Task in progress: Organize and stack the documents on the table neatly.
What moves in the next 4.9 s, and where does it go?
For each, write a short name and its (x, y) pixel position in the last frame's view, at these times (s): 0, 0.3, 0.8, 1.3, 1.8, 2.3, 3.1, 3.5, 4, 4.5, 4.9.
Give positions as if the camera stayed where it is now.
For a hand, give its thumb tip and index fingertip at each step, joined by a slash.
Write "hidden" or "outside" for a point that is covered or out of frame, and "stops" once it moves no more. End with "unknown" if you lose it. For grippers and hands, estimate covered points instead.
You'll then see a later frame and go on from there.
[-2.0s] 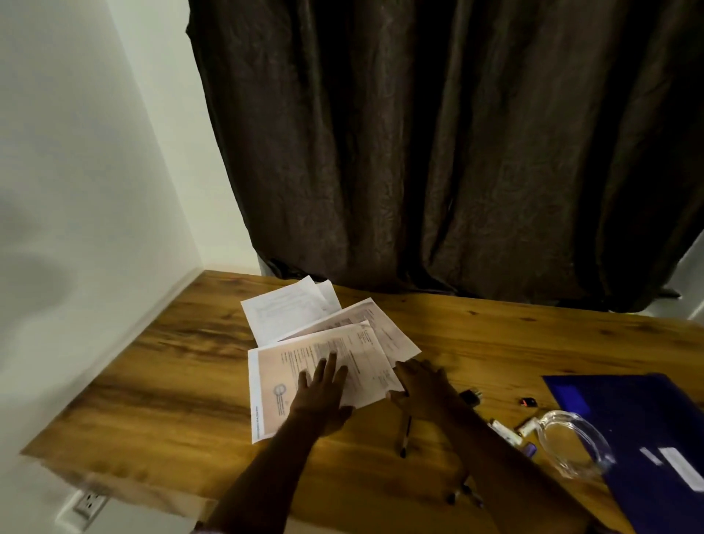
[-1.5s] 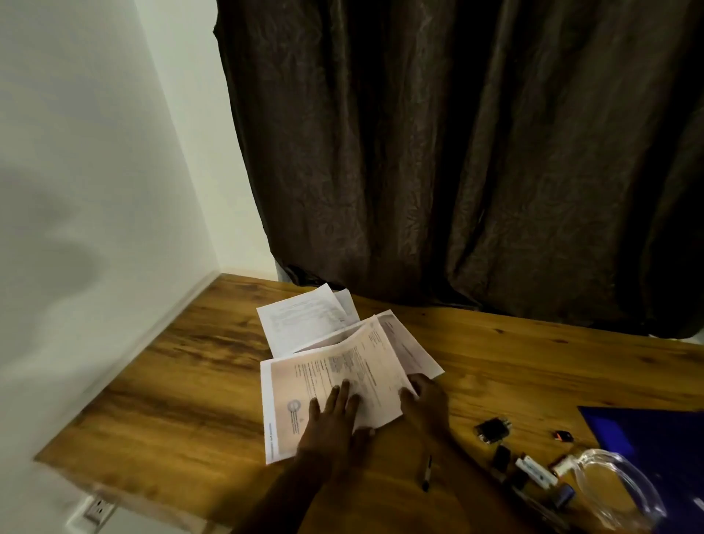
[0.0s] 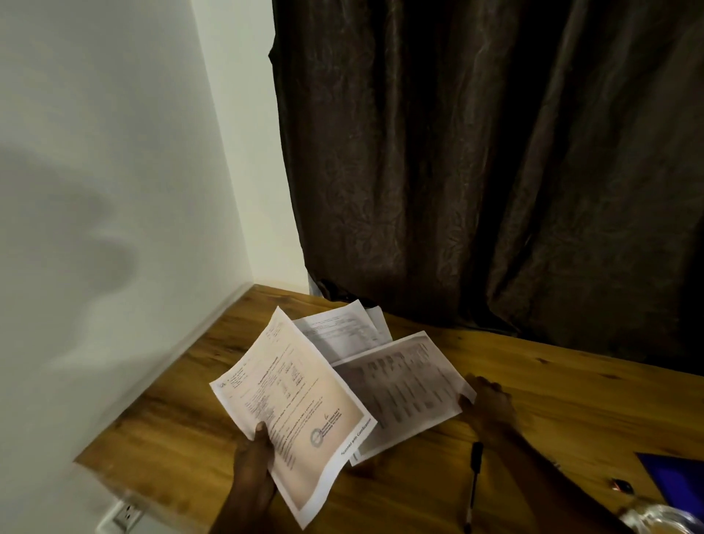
pink printed letter with round stamp: (295, 410) (288, 412) (299, 408) (327, 432) (289, 388) (284, 400) (287, 398) (330, 398) (383, 398) (349, 434) (332, 454)
pink sheet with printed tables: (400, 393) (392, 391) (411, 380) (460, 391) (362, 428) (350, 460) (350, 429) (341, 431) (282, 416) (269, 433) (262, 447)
left hand: (263, 423)/(273, 419) (260, 428)/(269, 418) (264, 425)/(272, 417) (285, 423)/(296, 423) (299, 423)/(302, 429) (307, 440)/(308, 427) (311, 448)/(309, 425) (301, 449)/(307, 431) (246, 435)/(251, 433) (256, 441)/(263, 441) (292, 468)/(289, 446)
right hand: (461, 399)/(469, 381) (453, 408)/(460, 390) (465, 382)/(469, 384) (493, 332)/(480, 333) (408, 349)/(400, 347) (393, 382)/(391, 375) (386, 441)/(386, 433) (397, 440)/(390, 430) (413, 428)/(409, 423) (392, 439)/(389, 433) (381, 435)/(379, 452)

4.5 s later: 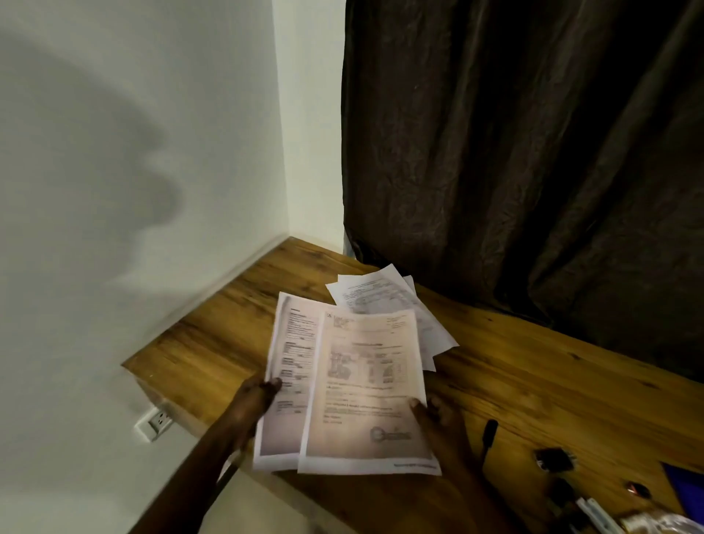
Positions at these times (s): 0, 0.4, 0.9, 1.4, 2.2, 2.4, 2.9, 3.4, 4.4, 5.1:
pink printed letter with round stamp: (368, 389) (349, 403) (290, 363) (287, 359) (307, 367) (311, 371) (274, 344) hidden hidden hidden
pink sheet with printed tables: (293, 374) (286, 385) (304, 282) (301, 281) (332, 288) (341, 295) hidden hidden hidden hidden
white form with round stamp: (391, 303) (391, 303) (389, 317) (394, 416) (443, 336) (489, 312) (337, 390) (326, 405) (277, 367) (300, 375)
white form with round stamp: (409, 284) (409, 284) (409, 284) (409, 284) (409, 284) (409, 284) (409, 284) (409, 284) (409, 284) (385, 333)
left hand: (281, 378)/(287, 380) (311, 408)/(310, 388) (262, 389)/(266, 375) (262, 387)/(267, 373) (271, 385)/(275, 371) (275, 387)/(278, 374) (291, 395)/(297, 386) (296, 388)/(297, 379) (267, 385)/(265, 374) (277, 386)/(275, 376)
right hand: (410, 401)/(408, 395) (399, 395)/(395, 410) (383, 376)/(387, 378) (401, 386)/(417, 377) (474, 345)/(474, 341) (484, 342)/(478, 341) (375, 378)/(383, 370) (363, 386)/(368, 376) (411, 382)/(440, 371) (425, 390)/(426, 370)

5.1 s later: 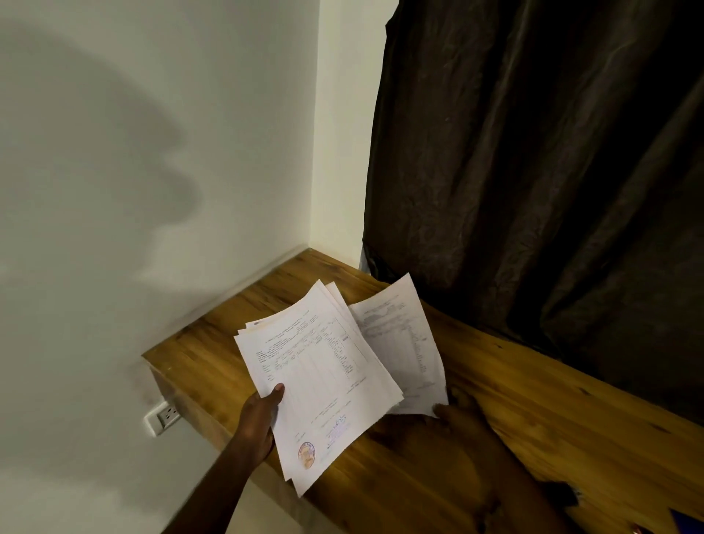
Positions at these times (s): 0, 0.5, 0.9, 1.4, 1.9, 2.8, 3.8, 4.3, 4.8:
white form with round stamp: (317, 380) (330, 402) (332, 396) (357, 396) (382, 378) (398, 357) (402, 357) (407, 359) (401, 363)
white form with round stamp: (401, 347) (401, 371) (384, 344) hidden hidden hidden hidden hidden hidden
left hand: (290, 390)/(288, 380) (293, 389)/(298, 386) (295, 388)/(299, 383) (320, 398)/(319, 385) (327, 372)/(331, 372) (366, 381)/(359, 373) (383, 406)/(363, 393) (352, 375)/(352, 377) (342, 322)/(337, 305)
right hand: (433, 409)/(435, 390) (392, 449)/(394, 423) (399, 398)/(393, 396) (394, 409)/(396, 401) (423, 396)/(419, 392) (422, 391)/(426, 385) (420, 409)/(432, 388) (427, 401)/(430, 389) (457, 349)/(459, 352)

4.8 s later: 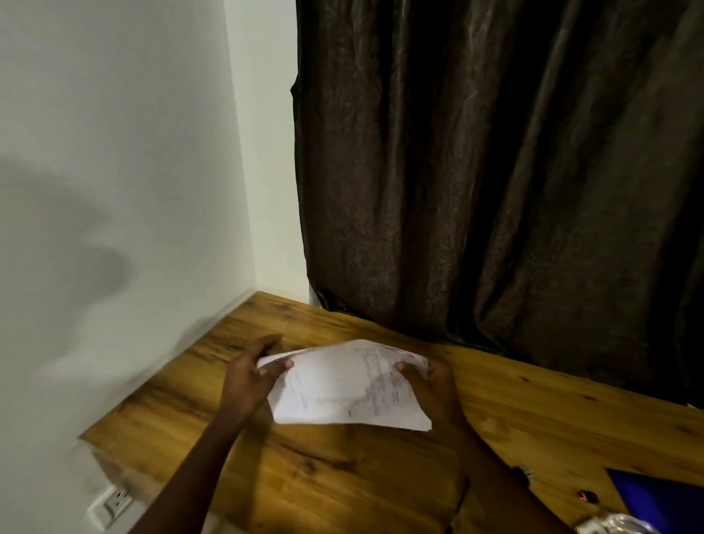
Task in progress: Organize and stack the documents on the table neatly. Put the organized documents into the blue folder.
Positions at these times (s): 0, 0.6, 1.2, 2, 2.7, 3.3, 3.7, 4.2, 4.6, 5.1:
white form with round stamp: (348, 385) (339, 395) (371, 373) outside outside outside outside outside outside outside
blue plastic folder: (662, 503) (662, 503) (662, 503) (662, 503) outside outside outside outside outside outside
left hand: (287, 357)/(281, 341) (306, 413)/(300, 401) (345, 409)/(337, 396) (595, 446)/(617, 473) outside outside outside (697, 529)/outside (679, 468)/outside outside
right hand: (394, 361)/(400, 364) (406, 407)/(406, 405) (431, 377)/(443, 362) outside outside outside outside outside outside outside

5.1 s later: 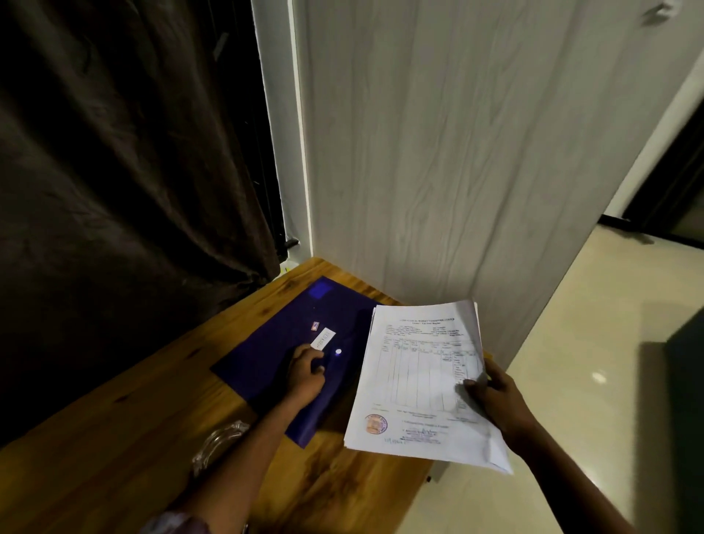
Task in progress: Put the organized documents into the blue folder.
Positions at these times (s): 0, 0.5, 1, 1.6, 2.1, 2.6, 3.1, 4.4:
white form with round stamp: (424, 380) (441, 383) (428, 396) (401, 364) (384, 365) (348, 355) (314, 341) hidden
blue plastic folder: (299, 355) (310, 359) (311, 356) (320, 351) (322, 344) (339, 349) (335, 345) (322, 343)
left hand: (320, 370)/(325, 358) (357, 409)/(339, 349) (352, 406)/(335, 362) (329, 384)/(339, 361) (333, 370)/(336, 343) (332, 370)/(337, 341) (330, 376)/(346, 350) (340, 384)/(327, 368)
right hand: (467, 386)/(461, 358) (489, 395)/(484, 373) (472, 385)/(465, 364) (437, 352)/(446, 336) (398, 362)/(404, 356) (372, 367)/(368, 366) (352, 363)/(347, 362) (362, 399)/(349, 357)

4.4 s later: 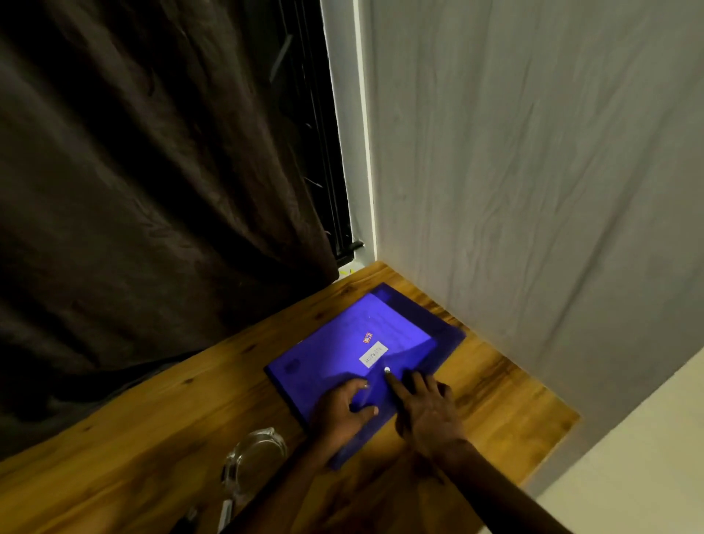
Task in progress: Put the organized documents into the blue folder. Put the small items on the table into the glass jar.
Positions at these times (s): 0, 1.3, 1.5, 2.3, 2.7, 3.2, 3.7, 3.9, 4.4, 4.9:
blue plastic folder: (361, 366) (360, 359) (361, 359) (360, 359) (357, 363) (362, 366) (360, 372) (368, 372) (390, 379) (399, 385)
left hand: (378, 412)/(369, 389) (374, 409)/(372, 377) (374, 410)/(373, 379) (373, 411)/(372, 378) (356, 402)/(362, 383) (333, 417)/(331, 387) (341, 419)/(333, 389) (362, 430)/(346, 405) (416, 440)/(385, 421) (392, 459)/(374, 432)
right hand: (399, 435)/(392, 383) (391, 396)/(389, 366) (392, 395)/(388, 366) (393, 386)/(390, 372) (369, 404)/(387, 370) (391, 405)/(392, 357) (399, 370)/(390, 359) (394, 374)/(398, 358) (414, 365)/(398, 345) (413, 382)/(398, 352)

